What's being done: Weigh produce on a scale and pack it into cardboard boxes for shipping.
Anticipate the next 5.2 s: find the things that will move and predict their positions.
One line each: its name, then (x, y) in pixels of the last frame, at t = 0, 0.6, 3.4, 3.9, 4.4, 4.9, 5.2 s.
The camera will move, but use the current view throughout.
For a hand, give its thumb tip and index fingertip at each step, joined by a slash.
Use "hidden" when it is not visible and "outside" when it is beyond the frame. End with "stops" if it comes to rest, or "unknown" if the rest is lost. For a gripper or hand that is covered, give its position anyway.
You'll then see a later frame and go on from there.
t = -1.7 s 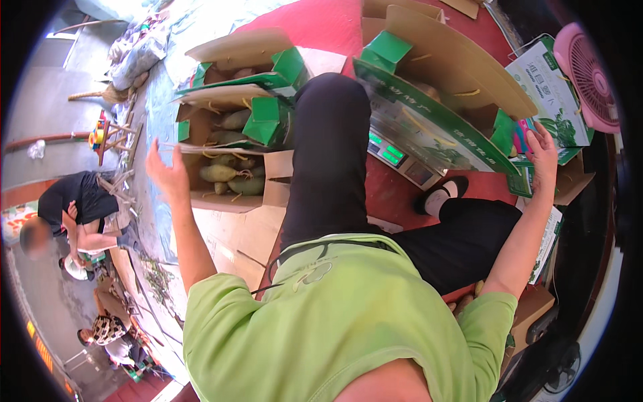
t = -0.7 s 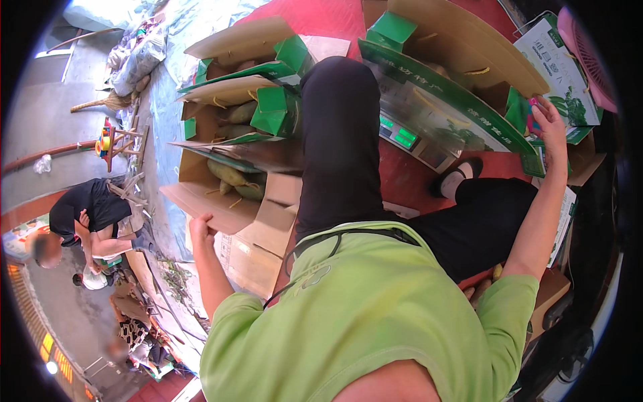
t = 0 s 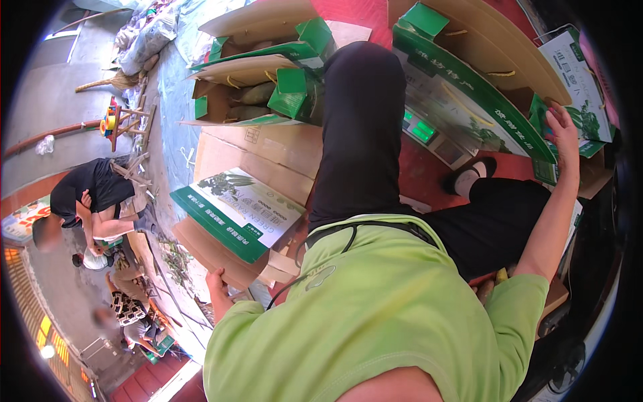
green and white produce box: (239, 221) (263, 234) (263, 234) (263, 234) (263, 234) (263, 234) hidden
green and white produce box: (263, 38) (263, 38) (256, 131) (253, 83) stops
green and white produce box: (474, 80) (474, 80) (474, 80) (474, 80) (474, 76) (419, 23) (324, 7)
left hand: (221, 268)/(217, 261) (207, 170)/(185, 149) (231, 163)/(237, 162) (310, 51)/(315, 27) (455, 86)/(462, 85) (349, 18)/(346, 16) (259, 32)/(256, 29)

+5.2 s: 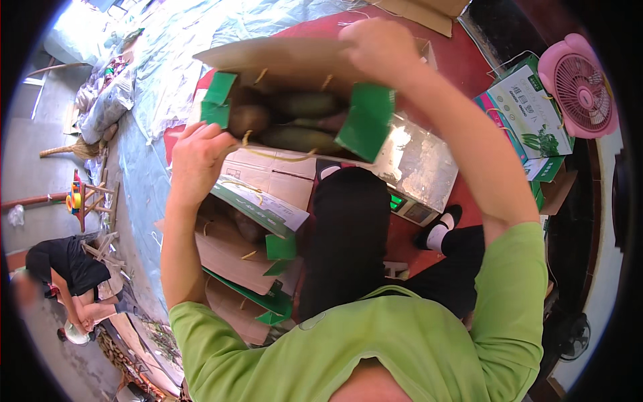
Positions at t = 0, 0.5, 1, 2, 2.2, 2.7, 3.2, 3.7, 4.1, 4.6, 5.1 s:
green and white produce box: (296, 109) (235, 166) (238, 169) (249, 164) stops
green and white produce box: hidden hidden hidden (528, 345) (501, 315) (507, 294) (574, 230) (522, 192) (495, 185) (485, 179) (474, 168)
left hand: (234, 149)/(230, 146) (188, 190)/(189, 193) (182, 190)/(183, 188) (274, 146)/(279, 134) (331, 143)/(342, 131) (441, 177)/(452, 171) (480, 162)/(498, 143) (450, 170)/(465, 158) (434, 172)/(434, 165) (423, 173)/(430, 164) (419, 175)/(424, 168)
right hand: (345, 52)/(348, 47) (266, 140)/(263, 134) (295, 138)/(297, 136) (532, 256)/(554, 251) (499, 294)/(523, 289) (509, 291)/(511, 289) (545, 211)/(548, 210) (495, 188)/(493, 180) (512, 220)/(513, 210) (441, 258)/(445, 250) (419, 261)/(430, 254)

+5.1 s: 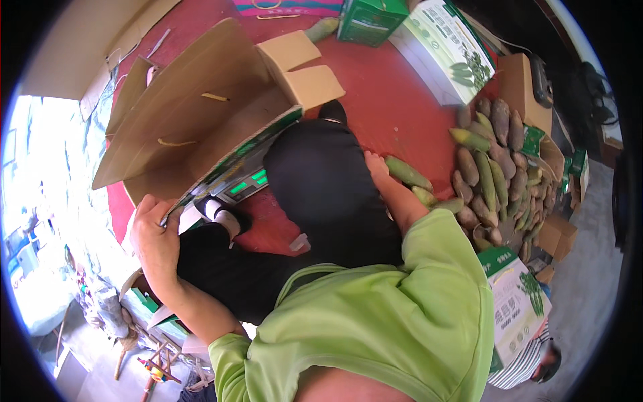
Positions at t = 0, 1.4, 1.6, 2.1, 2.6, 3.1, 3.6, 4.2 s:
green and white produce box: (211, 126) (176, 168) (191, 166) (213, 142) (222, 127) (207, 137) (199, 141) (182, 155)
right hand: (362, 174)/(367, 156) (243, 142)/(219, 130) (225, 123)/(207, 107) (398, 120)/(399, 107) (380, 179)/(394, 168) (388, 179)/(391, 164) (387, 175)/(384, 164) (396, 128)/(403, 86)

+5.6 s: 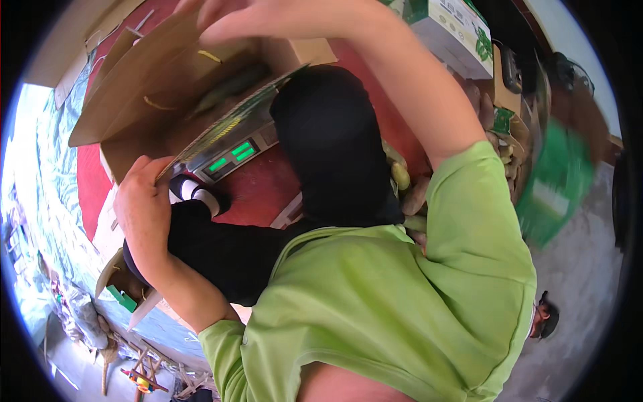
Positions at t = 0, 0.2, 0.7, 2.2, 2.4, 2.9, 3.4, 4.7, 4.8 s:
green and white produce box: (196, 90) (203, 86) (207, 86) (191, 92) (186, 101) (207, 89) (208, 85) (190, 98) (190, 99)
green radish: hidden hidden hidden outside (213, 35) (186, 115) stops
thick green radish: (393, 145) (393, 145) (393, 145) (393, 145) (393, 145) (393, 145) (393, 145) (402, 109) (401, 79)
right hand: (204, 52)/(183, 28) (354, 57)/(349, 41) (371, 166)/(375, 157) unknown

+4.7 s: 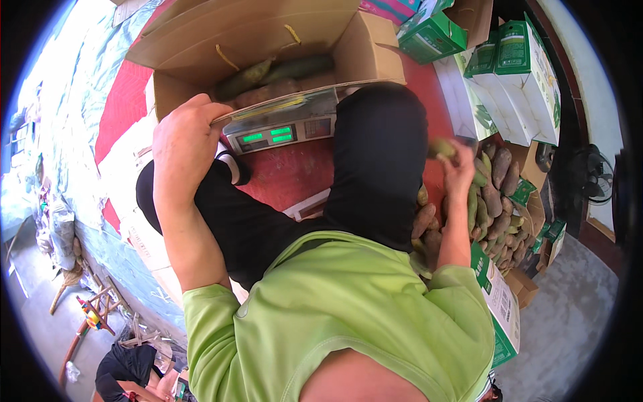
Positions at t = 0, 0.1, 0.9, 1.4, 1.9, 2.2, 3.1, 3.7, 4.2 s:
green and white produce box: (269, 62) (269, 63) (267, 66) (280, 64) (287, 60) (285, 63) (274, 60) (270, 65) (255, 78)
thick green radish: (441, 150) (451, 123) (300, 70) stops
light green radish: hidden hidden hidden (418, 102) (418, 102) (418, 102) (441, 106) outside (251, 83)
left hand: (223, 118)/(227, 109) (222, 118)/(228, 110) (220, 120)/(227, 109) (214, 123)/(224, 109) (216, 125)/(220, 112) (213, 139)/(224, 115) (218, 129)/(227, 113) (220, 124)/(230, 113) (221, 120)/(231, 109)
right hand: (440, 158)/(451, 142) (457, 136)/(470, 119) (332, 19)/outside (409, 116)/(413, 107) (391, 135)/(395, 116) (384, 121)/(382, 108) (436, 108)/(446, 94) unknown

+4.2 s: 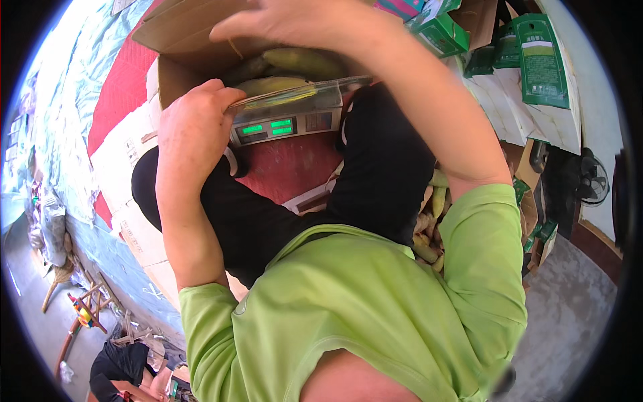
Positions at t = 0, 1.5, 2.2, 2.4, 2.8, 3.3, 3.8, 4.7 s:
green and white produce box: (266, 65) (294, 51) (283, 54) (277, 56) (275, 58) (278, 64) (295, 56) (288, 63)
green radish: hidden hidden hidden hidden (445, 161) (351, 20) hidden hidden
right hand: (230, 25)/outside (367, 192)/(369, 186) (392, 194)/(393, 191) (400, 193)/(401, 189) (457, 158)/(450, 151) (439, 13)/outside (424, 152)/(422, 145) (397, 215)/(400, 201)

